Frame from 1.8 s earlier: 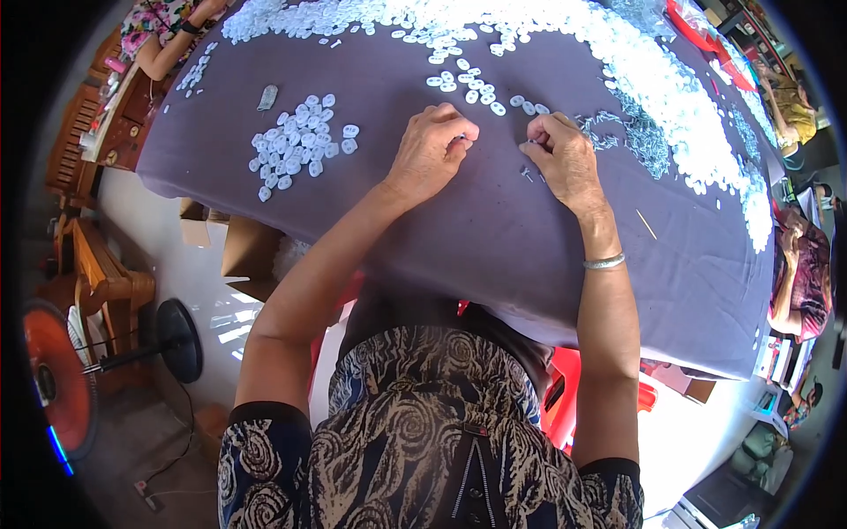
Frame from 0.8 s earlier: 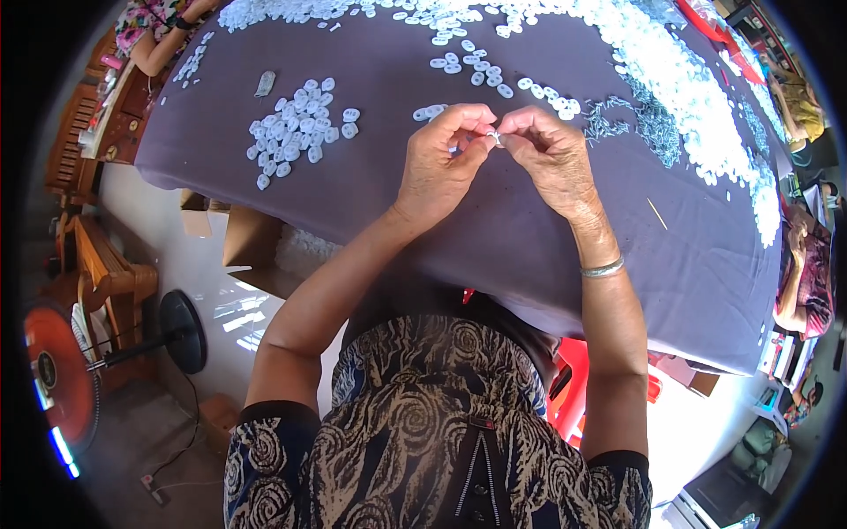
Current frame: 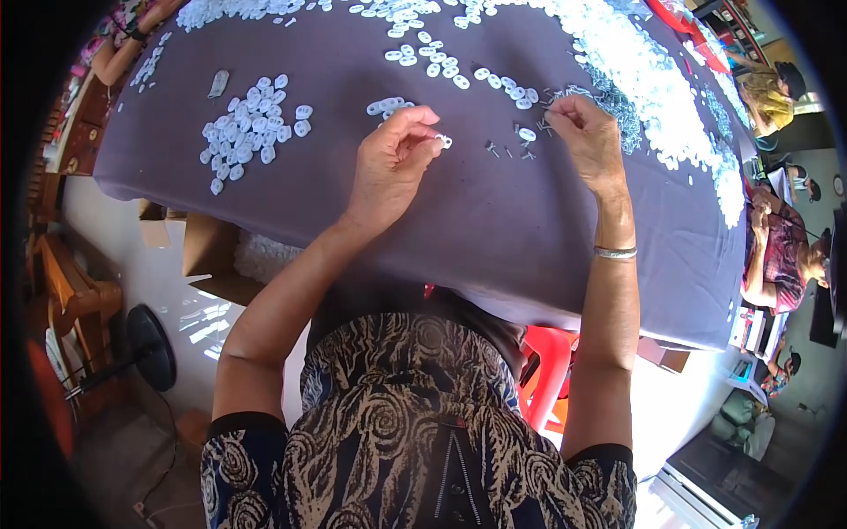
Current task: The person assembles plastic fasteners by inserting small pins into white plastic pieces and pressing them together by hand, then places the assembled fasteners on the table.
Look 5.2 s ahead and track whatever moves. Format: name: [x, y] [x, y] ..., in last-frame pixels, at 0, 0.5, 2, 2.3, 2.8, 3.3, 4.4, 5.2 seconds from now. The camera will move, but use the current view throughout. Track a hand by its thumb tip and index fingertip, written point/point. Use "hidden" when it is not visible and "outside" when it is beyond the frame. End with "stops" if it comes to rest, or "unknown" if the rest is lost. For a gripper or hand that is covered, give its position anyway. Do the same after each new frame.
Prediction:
white oval plastic fastener base: [443, 140] [448, 143] [459, 150] [454, 149] [448, 151] [369, 95] [408, 115] [444, 144]
small metal pin: [508, 151] [504, 151] hidden hidden [447, 144] [370, 86] [409, 105] [447, 134]
left hand: [439, 145]/[437, 121] [443, 145]/[441, 123] [449, 155]/[446, 124] [448, 152]/[441, 123] [440, 152]/[429, 126] [371, 99]/[352, 82] [406, 120]/[395, 104] [439, 147]/[431, 128]
right hand: [550, 115]/[550, 114] [516, 148]/[520, 145] [461, 136]/[458, 137] [456, 138]/[454, 138] [449, 138]/[446, 138] [451, 112]/[446, 106] [461, 143]/[465, 133] [458, 147]/[462, 138]

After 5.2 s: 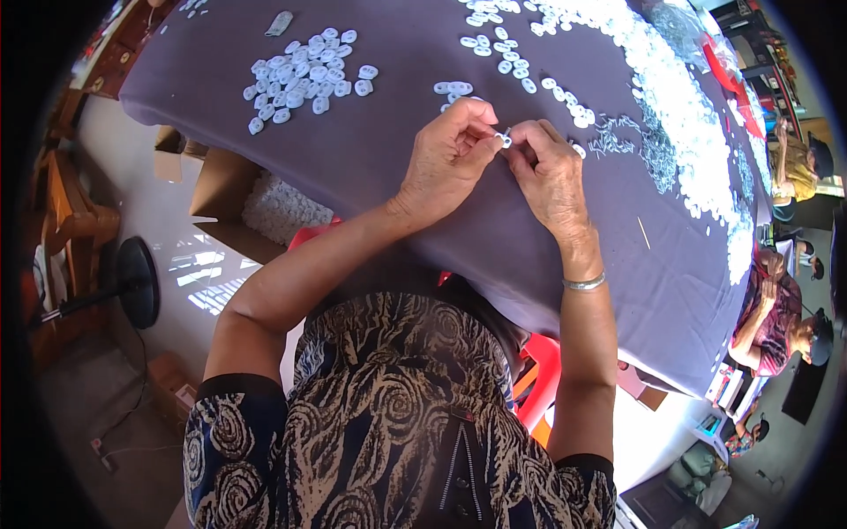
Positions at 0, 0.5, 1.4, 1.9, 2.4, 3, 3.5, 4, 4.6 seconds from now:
white oval plastic fastener base: [503, 140] [507, 152] [506, 153] [504, 152] [506, 147] [504, 153] [502, 162] [498, 156] [480, 159]
white oval plastic fastener cap: [517, 136] [519, 133] [515, 136] [504, 143] [508, 141] [506, 147] [504, 160] [498, 154] [480, 158]
left hand: [497, 142]/[495, 122] [501, 154]/[497, 130] [496, 155]/[499, 129] [497, 154]/[497, 127] [499, 151]/[495, 123] [504, 147]/[501, 130] [500, 152]/[510, 132] [497, 131]/[516, 122] [515, 157]/[516, 151]
right hand: [511, 147]/[519, 140] [527, 132]/[524, 123] [521, 134]/[520, 127] [509, 146]/[511, 140] [503, 160]/[510, 140] [492, 160]/[507, 136] [487, 163]/[511, 157] [478, 160]/[499, 157] [466, 179]/[462, 163]

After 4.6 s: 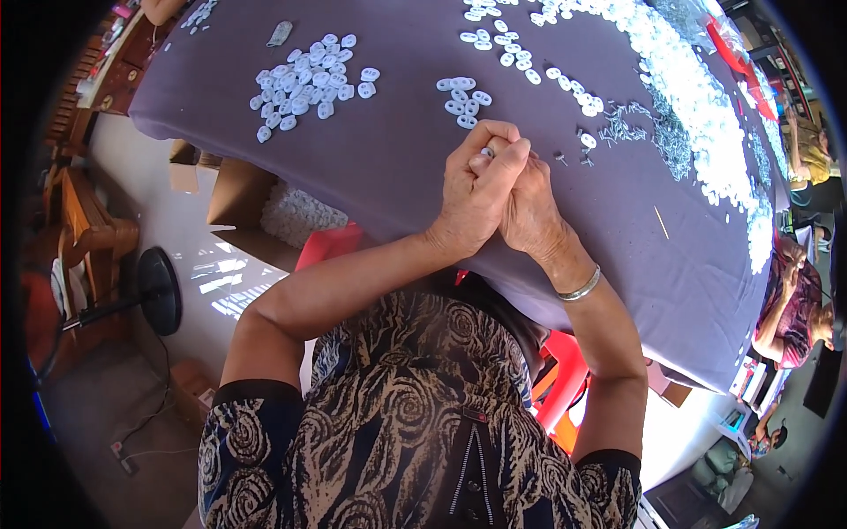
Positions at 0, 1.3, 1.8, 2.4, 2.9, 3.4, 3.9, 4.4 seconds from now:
white oval plastic fastener base: [487, 153] [365, 74] [377, 61] stops
white oval plastic fastener cap: [487, 152] [365, 73] [377, 61] stops
white two-hole plastic piece: [467, 122] [467, 122] [467, 122] [495, 134] [492, 127] [492, 128] stops
white oval plastic fastener base: hidden hidden hidden hidden hidden [582, 98] [551, 104] [501, 120]
left hand: [521, 148]/[522, 143] [406, 58]/[403, 48] [460, 111]/[459, 102] [489, 139]/[494, 128] [486, 136]/[491, 120] [485, 135]/[492, 121] [498, 123]/[496, 95] [499, 117]/[501, 89]
right hand: [473, 174]/[468, 159] [510, 127]/[523, 125] [532, 125]/[537, 122] [583, 110]/[585, 107] [611, 98]/[610, 89] [584, 104]/[589, 94] [556, 112]/[564, 108] [512, 138]/[517, 133]

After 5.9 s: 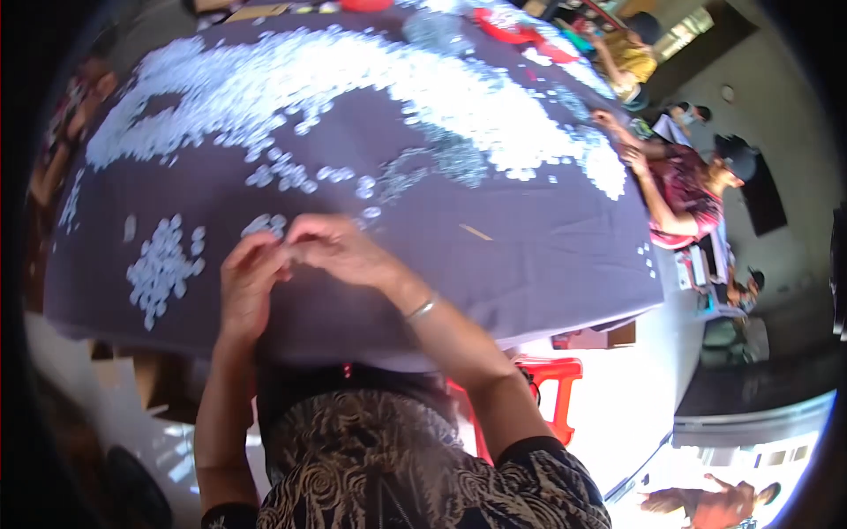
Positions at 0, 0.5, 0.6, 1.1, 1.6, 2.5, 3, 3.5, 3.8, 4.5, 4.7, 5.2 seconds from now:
white oval plastic fastener base: [287, 247] hidden hidden hidden [286, 246] [307, 241] [317, 242] stops
left hand: [281, 252]/[277, 241] [276, 238]/[284, 221] [279, 241]/[288, 222] [279, 245]/[282, 232] [282, 254]/[280, 239] [302, 244]/[298, 230] [312, 247]/[304, 231] [314, 246]/[306, 227] [312, 248]/[304, 229] [310, 249]/[300, 232] stops
right hand: [294, 251]/[292, 250] [287, 247]/[281, 245] [291, 244]/[288, 245] [291, 250]/[299, 249] [289, 255]/[294, 252] [387, 224]/[386, 219] [338, 221]/[342, 221] [318, 225]/[317, 226] [317, 229]/[318, 232] [316, 235]/[318, 236] [317, 231]/[316, 226] [388, 199]/[389, 193]

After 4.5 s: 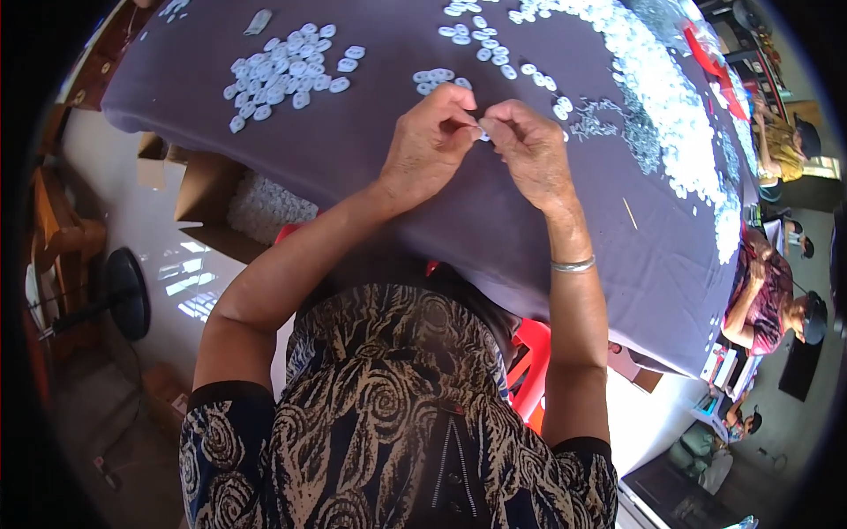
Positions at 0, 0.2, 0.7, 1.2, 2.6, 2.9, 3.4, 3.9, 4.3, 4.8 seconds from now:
white oval plastic fastener cap: hidden hidden [556, 132] [555, 126] [499, 111] [494, 113] [490, 118] [488, 119] stops
right hand: [488, 122]/[488, 124] [492, 119]/[492, 113] [566, 131]/[568, 126] [558, 128]/[562, 120] [509, 108]/[506, 103] [503, 110]/[501, 103] [498, 114]/[498, 109] [495, 117]/[495, 113] [491, 118]/[491, 114] [483, 139]/[488, 117]

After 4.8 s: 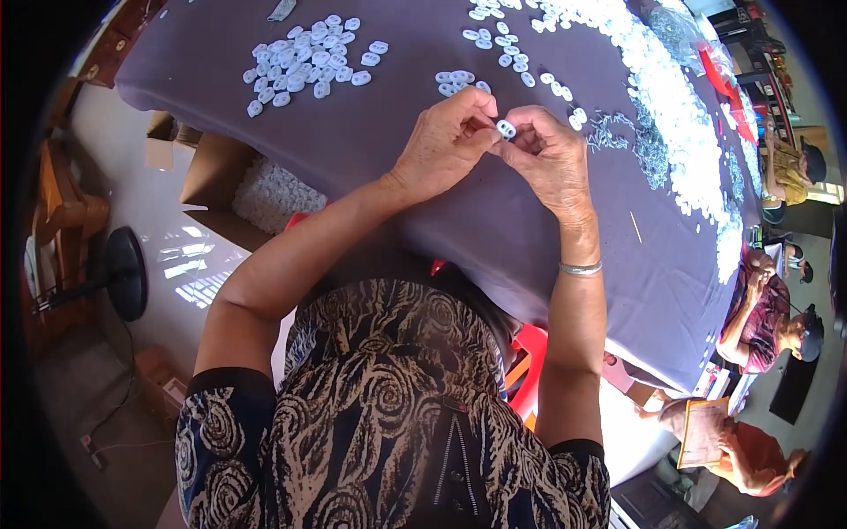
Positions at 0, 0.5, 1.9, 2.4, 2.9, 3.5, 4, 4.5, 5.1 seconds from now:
left hand: [495, 130]/[496, 114] [502, 121]/[500, 119] [495, 127]/[507, 112] [494, 120]/[502, 106] [499, 116]/[513, 129] [493, 115]/[504, 128] [499, 115]/[497, 110] [426, 51]/[416, 44] [488, 114]/[490, 101]
right hand: [501, 143]/[508, 123] [497, 140]/[505, 121] [480, 146]/[503, 135] [480, 140]/[495, 136] [473, 141]/[474, 137] [471, 148]/[473, 141] [470, 127]/[489, 127] [563, 124]/[577, 132] [549, 136]/[555, 134]

